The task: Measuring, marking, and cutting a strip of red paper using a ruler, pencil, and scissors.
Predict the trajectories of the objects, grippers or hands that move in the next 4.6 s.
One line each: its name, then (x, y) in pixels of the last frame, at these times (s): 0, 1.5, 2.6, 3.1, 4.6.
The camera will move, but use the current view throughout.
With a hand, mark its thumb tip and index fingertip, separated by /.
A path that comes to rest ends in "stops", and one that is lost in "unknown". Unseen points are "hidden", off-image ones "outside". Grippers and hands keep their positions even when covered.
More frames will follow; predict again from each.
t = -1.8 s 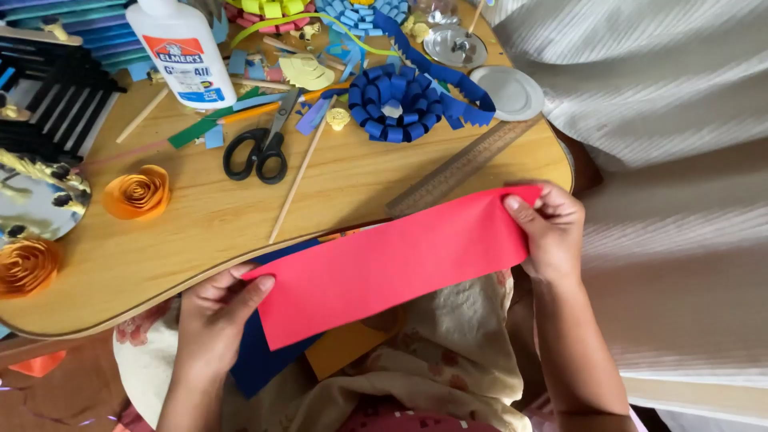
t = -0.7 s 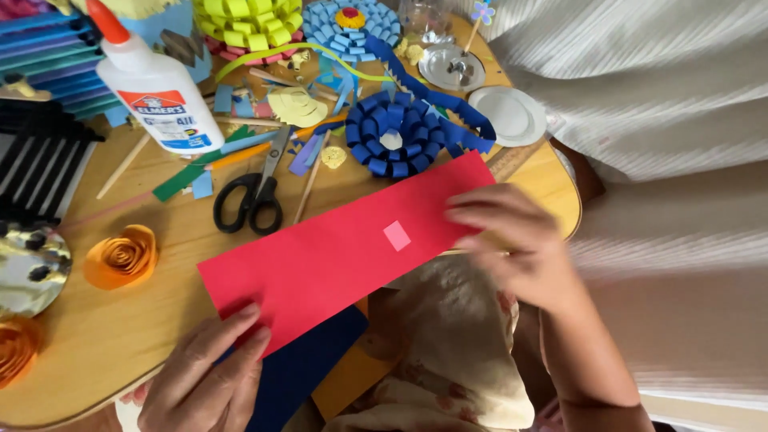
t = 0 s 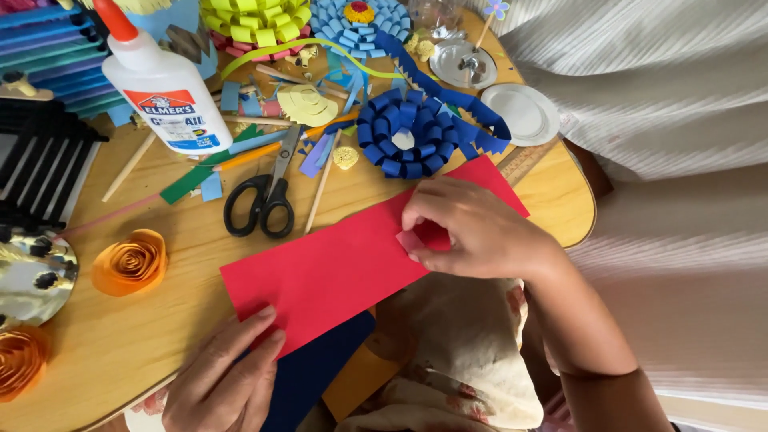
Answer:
red paper strip: (372, 256) (421, 229) (360, 203) (373, 205) (369, 188)
small pink sticker: (409, 241) hidden (387, 218) (388, 195) (393, 191)
left hand: (267, 345)/(279, 336) (412, 239)/(433, 207) (370, 198)/(380, 187) (372, 165)/(359, 198) (377, 163)/(386, 185)
right hand: (406, 249)/(416, 238) (449, 297)/(436, 293) (384, 212)/(392, 214) (392, 186)/(398, 197) (410, 192)/(400, 197)

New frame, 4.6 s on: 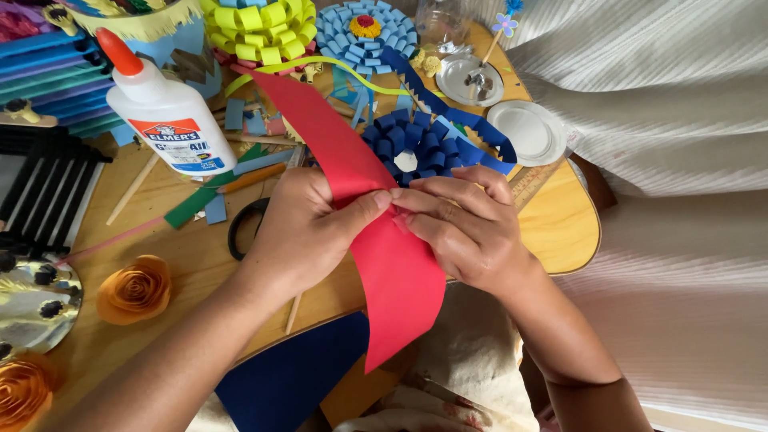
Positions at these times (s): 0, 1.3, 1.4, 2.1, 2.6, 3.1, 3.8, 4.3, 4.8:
red paper strip: (378, 216) (511, 230) (509, 235) (571, 226) (591, 232) (537, 234) (490, 261) (427, 245) (409, 242)
clear plastic ruler: (528, 184) (528, 184) (528, 184) (528, 184) (528, 184) (456, 201) (411, 187) (430, 178) (405, 200)
dark blue looped paper flower: (408, 151) (408, 151) (413, 159) (410, 173) (396, 84) stops
left hand: (387, 191)/(395, 211) (387, 145)/(362, 121) (396, 148)/(365, 116) (413, 149)/(407, 131) (472, 222)/(466, 199) (371, 249)/(363, 231) (340, 222)/(335, 220) (361, 198)/(363, 211) (348, 220)/(351, 225)
right hand: (419, 222)/(409, 224) (558, 228)/(576, 204) (555, 224)/(576, 193) (597, 218)/(610, 176) (612, 228)/(634, 186) (593, 217)/(613, 180) (549, 262)/(550, 247) (465, 276)/(459, 255) (432, 293)/(434, 256)

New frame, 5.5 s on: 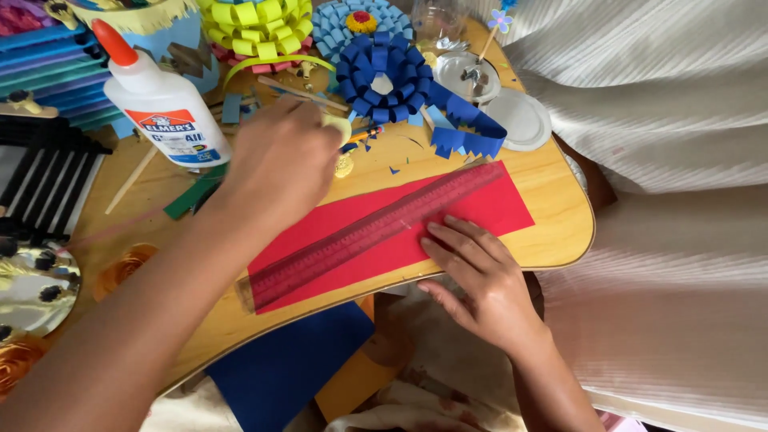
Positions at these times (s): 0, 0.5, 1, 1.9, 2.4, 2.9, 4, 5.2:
clear plastic ruler: (374, 232) (374, 232) (374, 232) (374, 232) (374, 232) (374, 232) (389, 217) (401, 226)
yellow pencil: (358, 137) (337, 103) (317, 72) (290, 100) (395, 132) (408, 154) (279, 258) (280, 261)
left hand: (324, 139)/(321, 152) (366, 127)/(354, 129) outside/(258, 42) (292, 140)/(269, 80) (324, 139)/(344, 131) (384, 134)/(391, 137) (276, 258)/(296, 246) (300, 262)/(287, 257)
right hand: (418, 283)/(422, 243) (415, 283)/(419, 243) (414, 284)/(419, 244) (363, 310)/(362, 251) (358, 305)/(360, 246) (359, 297)/(364, 243) (359, 314)/(375, 240) (367, 308)/(374, 237)

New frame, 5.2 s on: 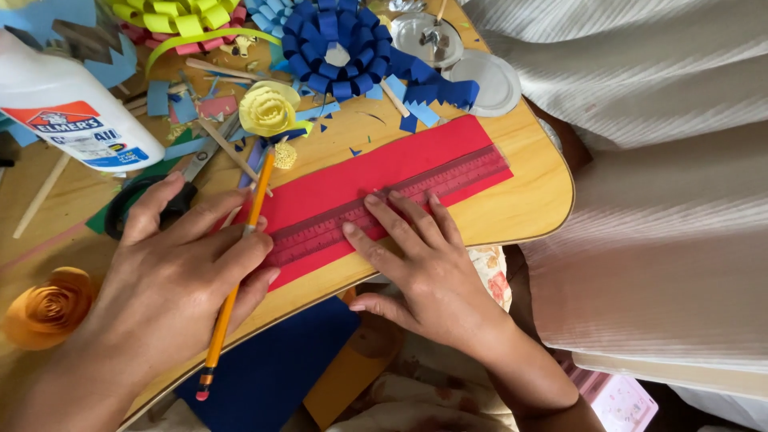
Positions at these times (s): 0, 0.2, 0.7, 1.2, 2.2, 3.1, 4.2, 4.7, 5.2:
yellow pencil: (238, 266) (237, 266) (240, 263) (240, 261) (241, 262) (224, 257) (204, 267) stops
left hand: (266, 264)/(249, 260) (265, 267)/(249, 256) (269, 269)/(250, 252) (268, 269)/(249, 253) (269, 268)/(249, 255) (229, 248)/(260, 234) (235, 287)/(261, 242) stops
right hand: (347, 304)/(345, 227) (347, 302)/(346, 226) (348, 302)/(347, 226) (349, 304)/(348, 228) (351, 302)/(349, 229) (358, 296)/(355, 227) (363, 292)/(358, 230) (363, 295)/(360, 233) (366, 298)/(360, 236)

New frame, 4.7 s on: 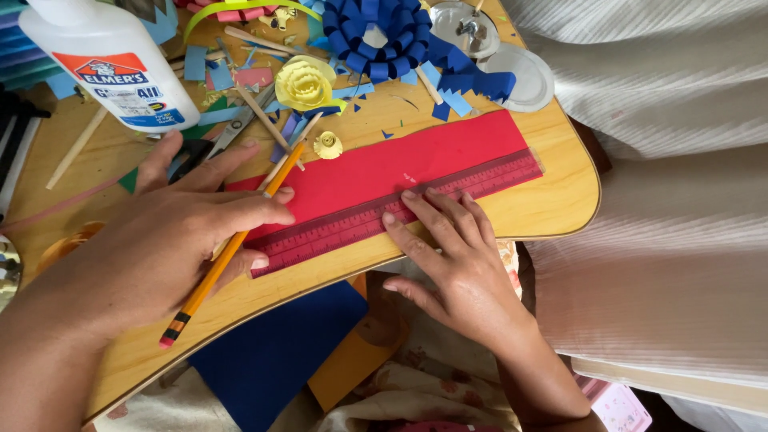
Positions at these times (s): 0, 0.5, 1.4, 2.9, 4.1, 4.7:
clear plastic ruler: (397, 210) (398, 212) (397, 213) (426, 205) stops
yellow pencil: (235, 240) (234, 242) (234, 242) (466, 110) (483, 127) (402, 157)
left hand: (258, 264)/(283, 222) (260, 265)/(286, 221) (250, 265)/(284, 222) (514, 125)/(508, 131) (520, 137)/(513, 145) (439, 169)/(425, 178)
right hand: (382, 282)/(385, 218) (384, 284)/(385, 222) (385, 280)/(397, 215) (399, 275)/(399, 222) stops

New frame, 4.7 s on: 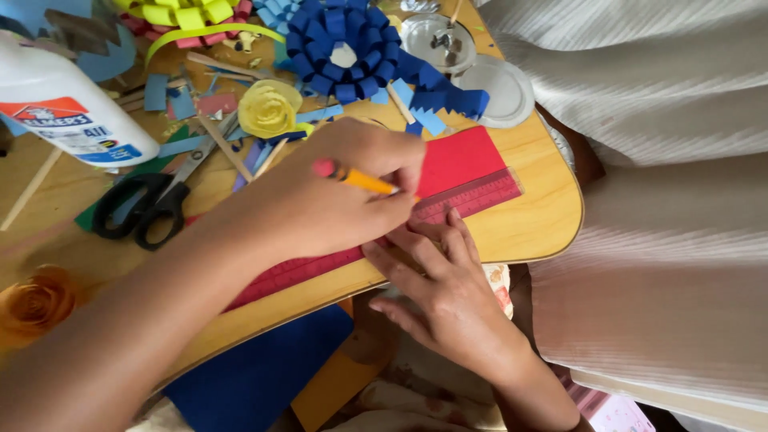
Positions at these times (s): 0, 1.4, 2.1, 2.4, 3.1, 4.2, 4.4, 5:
clear plastic ruler: (366, 244) (366, 244) (370, 274) (382, 287) (517, 94) (525, 134) (535, 139) (500, 129)
yellow pencil: (364, 181) (9, 197) (211, 207) (202, 203) (182, 195) (161, 178) (171, 185) (168, 180)
left hand: (405, 193)/(387, 204) (103, 180)/(59, 274) (197, 226)/(216, 191) (193, 220)/(186, 208) (178, 228)/(172, 200) (151, 227)/(151, 201) (159, 226)/(163, 188) (156, 223)/(159, 188)
right hand: (371, 301)/(366, 245) (376, 288)/(364, 252) (367, 301)/(348, 268) (392, 298)/(381, 282) (540, 139)/(539, 135) (527, 106)/(501, 84) (543, 182)/(520, 112) (383, 232)/(358, 179)

